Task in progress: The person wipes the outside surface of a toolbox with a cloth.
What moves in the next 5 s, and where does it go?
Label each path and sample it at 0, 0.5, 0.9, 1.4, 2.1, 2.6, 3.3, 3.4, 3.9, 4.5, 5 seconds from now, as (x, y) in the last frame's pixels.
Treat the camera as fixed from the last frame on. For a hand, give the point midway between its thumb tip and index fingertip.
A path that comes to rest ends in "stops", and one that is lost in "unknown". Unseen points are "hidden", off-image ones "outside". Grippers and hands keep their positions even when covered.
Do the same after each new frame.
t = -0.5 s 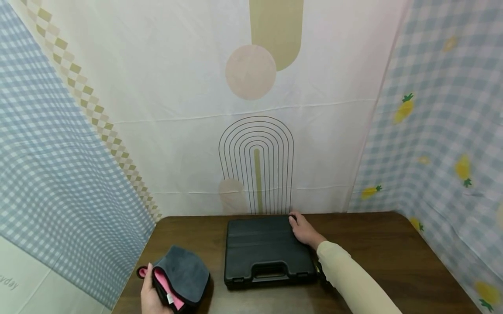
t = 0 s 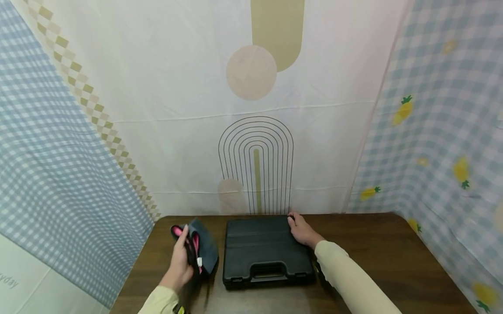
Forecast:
gray and pink cloth: (200, 249) (236, 230) (238, 229) (240, 229) (255, 227) (263, 226) (245, 228) (239, 229) (228, 237) (227, 243) (226, 273)
left hand: (194, 227) (238, 211) (242, 215) (245, 214) (274, 217) (281, 216) (258, 216) (252, 216) (234, 221) (232, 226) (231, 256)

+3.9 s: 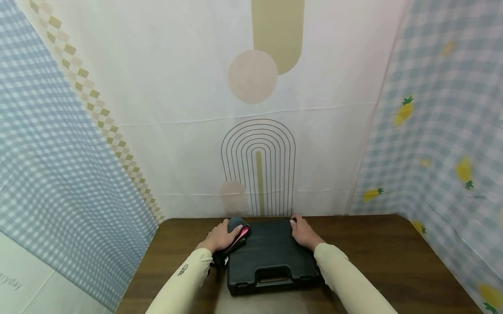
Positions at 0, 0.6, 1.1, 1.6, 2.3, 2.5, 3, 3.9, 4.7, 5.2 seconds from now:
gray and pink cloth: (231, 239) (230, 245) (229, 275) (229, 286) (247, 278) (265, 276) (272, 273) (236, 272) (241, 252) hidden
left hand: (237, 223) (235, 228) (234, 257) (236, 277) (269, 277) (288, 275) (296, 272) (255, 262) (258, 239) unknown

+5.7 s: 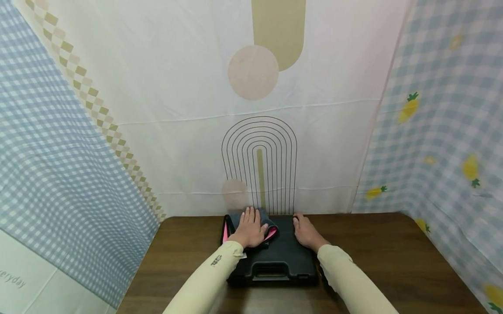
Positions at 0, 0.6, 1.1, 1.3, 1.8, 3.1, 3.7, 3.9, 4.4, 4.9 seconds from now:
gray and pink cloth: hidden (270, 230) (271, 235) (277, 245) (280, 271) (239, 278) (237, 254) (239, 241) (239, 228) (239, 231)

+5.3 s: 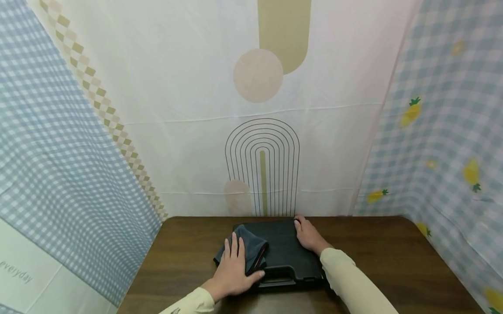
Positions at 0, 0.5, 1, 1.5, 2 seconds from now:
gray and pink cloth: (242, 250) (242, 257) (242, 256) (209, 245) (193, 250)
left hand: (254, 251) (255, 267) (244, 262) (203, 234) (180, 246)
right hand: (296, 219) (298, 218) (305, 216) (313, 219) (322, 221)

